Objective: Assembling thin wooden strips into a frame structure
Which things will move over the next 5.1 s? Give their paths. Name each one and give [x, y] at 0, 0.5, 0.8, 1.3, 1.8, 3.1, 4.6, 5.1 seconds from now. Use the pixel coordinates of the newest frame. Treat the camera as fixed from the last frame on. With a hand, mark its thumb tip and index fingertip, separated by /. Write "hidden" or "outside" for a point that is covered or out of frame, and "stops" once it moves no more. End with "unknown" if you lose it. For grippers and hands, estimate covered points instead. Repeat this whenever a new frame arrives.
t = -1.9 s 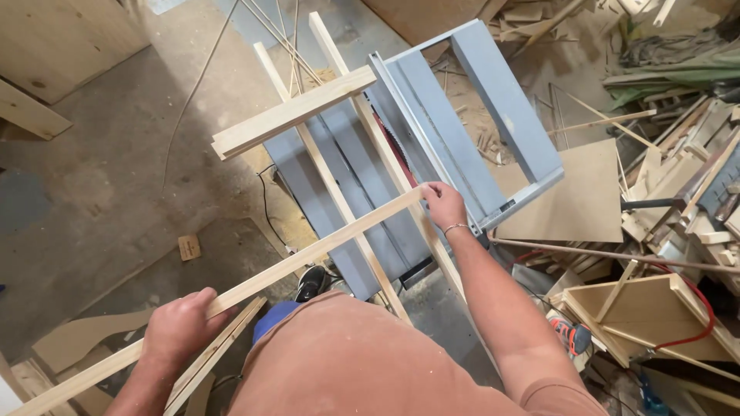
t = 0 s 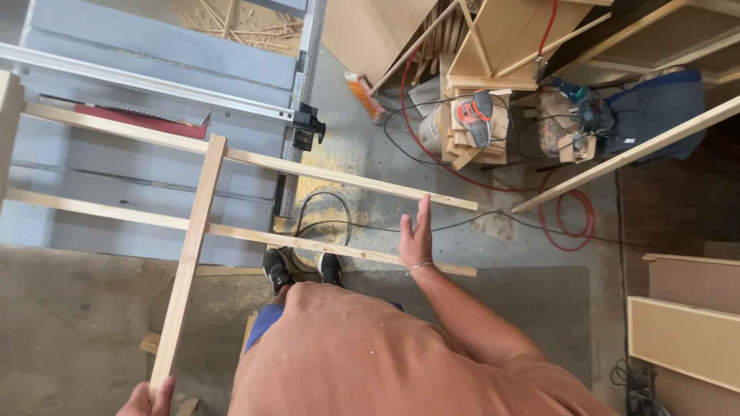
long thin wooden strip: hidden [190, 286] [201, 286] [211, 291] [214, 288] stops
long pale wooden strip: [254, 159] [250, 162] [254, 165] [241, 165] [225, 160] [217, 162] [183, 158] [190, 160]

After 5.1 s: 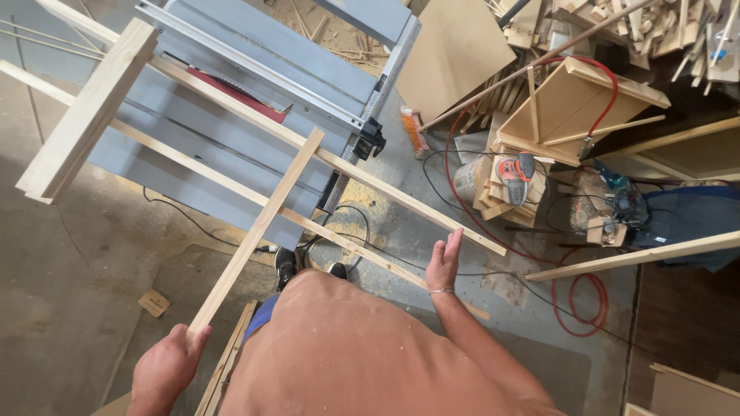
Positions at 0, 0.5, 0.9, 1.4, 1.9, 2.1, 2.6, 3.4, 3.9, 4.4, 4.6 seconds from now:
long thin wooden strip: [245, 252] [247, 247] [181, 227] outside outside outside outside outside stops
long pale wooden strip: [237, 188] [237, 188] [237, 188] [237, 188] [237, 188] [237, 188] [119, 280] [137, 195] [163, 189] [215, 126] [218, 112]
long pale wooden strip: [277, 131] [294, 142] [234, 149] [234, 149] [234, 149] [234, 149] [234, 149] [234, 149] [234, 149] [248, 119] [245, 105]
short wooden slat: [83, 107] [83, 107] [83, 107] [83, 107] [83, 107] [83, 107] [83, 107] [83, 107] [81, 101] [71, 108] [103, 178]
short wooden slat with a knot: [101, 118] [101, 118] [101, 118] [101, 118] [101, 118] [101, 118] [101, 118] [101, 118] [99, 109] [90, 111] [123, 176]
left hand: [206, 330]/[183, 351] [206, 329]/[184, 348] [169, 287]/[131, 304] outside outside outside outside outside [111, 175]/[53, 149] [117, 187]/[100, 195] [168, 225]/[157, 234]
right hand: [443, 244]/[461, 230] [443, 240]/[461, 229] [415, 228]/[430, 208] [375, 227]/[375, 218] [357, 225]/[356, 218] [354, 223]/[351, 215] [316, 238]/[317, 231] [292, 225]/[303, 212] [290, 221]/[305, 213] [316, 180]/[330, 177] [320, 173]/[320, 149]

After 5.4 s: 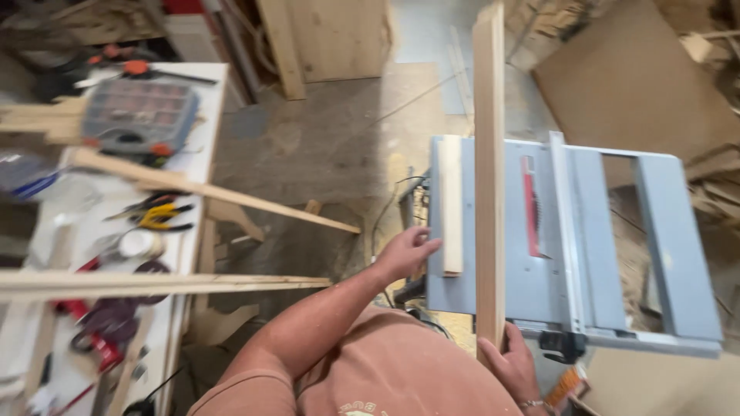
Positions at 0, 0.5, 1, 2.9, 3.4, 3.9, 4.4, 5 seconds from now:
long pale wooden strip: [486, 208] [294, 236] [64, 359] [178, 342] [178, 342] [178, 342] [178, 342] hidden
long pale wooden strip: [498, 208] [295, 244] [33, 356] [178, 332] [178, 332] [178, 332] [178, 332] hidden
short wooden slat: [452, 202] [452, 202] [452, 202] [445, 202] [345, 327] outside outside outside
short wooden slat with a knot: [445, 208] [445, 208] [445, 208] [435, 205] [345, 340] outside outside outside
left hand: [439, 240]/[430, 230] [248, 356]/[269, 322] [103, 374]/[100, 362] [215, 345]/[183, 350] [279, 334]/[276, 326] outside outside outside
right hand: [483, 340]/[493, 324] [363, 371]/[368, 341] [345, 403]/[345, 382] [429, 249]/[445, 251] [428, 350]/[405, 349] outside outside outside

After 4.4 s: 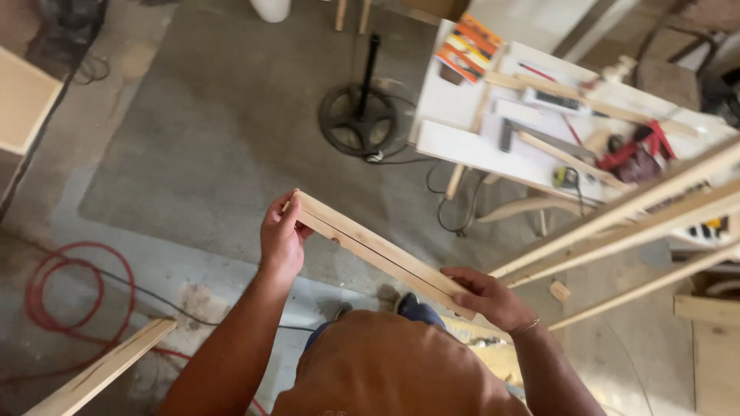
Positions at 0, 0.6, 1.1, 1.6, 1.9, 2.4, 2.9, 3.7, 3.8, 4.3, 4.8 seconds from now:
short wooden slat: [385, 247] [202, 90] [127, 1] outside outside outside outside outside outside outside outside
short wooden slat with a knot: [379, 260] [206, 110] [130, 19] outside outside outside outside outside outside outside outside
left hand: [293, 197]/[294, 192] [123, 129]/[123, 129] [93, 54]/[102, 63] outside outside outside outside outside outside outside outside
right hand: [456, 297]/[444, 273] [299, 140]/[301, 125] [199, 40]/[214, 39] outside outside outside outside outside outside outside outside

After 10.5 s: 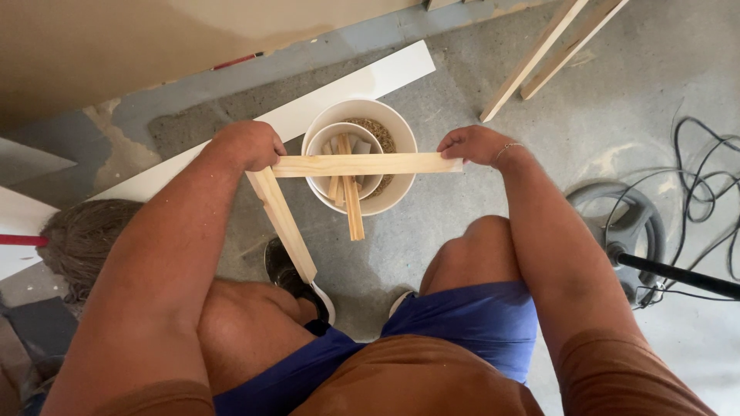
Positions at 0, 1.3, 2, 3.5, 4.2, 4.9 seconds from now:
short wooden slat: [368, 164] [369, 165] [369, 164] outside hidden outside
short wooden slat with a knot: [282, 223] [283, 224] [282, 223] outside hidden outside
left hand: [277, 159]/[283, 155] [276, 160]/[286, 158] [278, 160]/[283, 156] outside unknown
right hand: [442, 155]/[440, 149] [441, 158]/[439, 151] [442, 156]/[440, 149] outside unknown

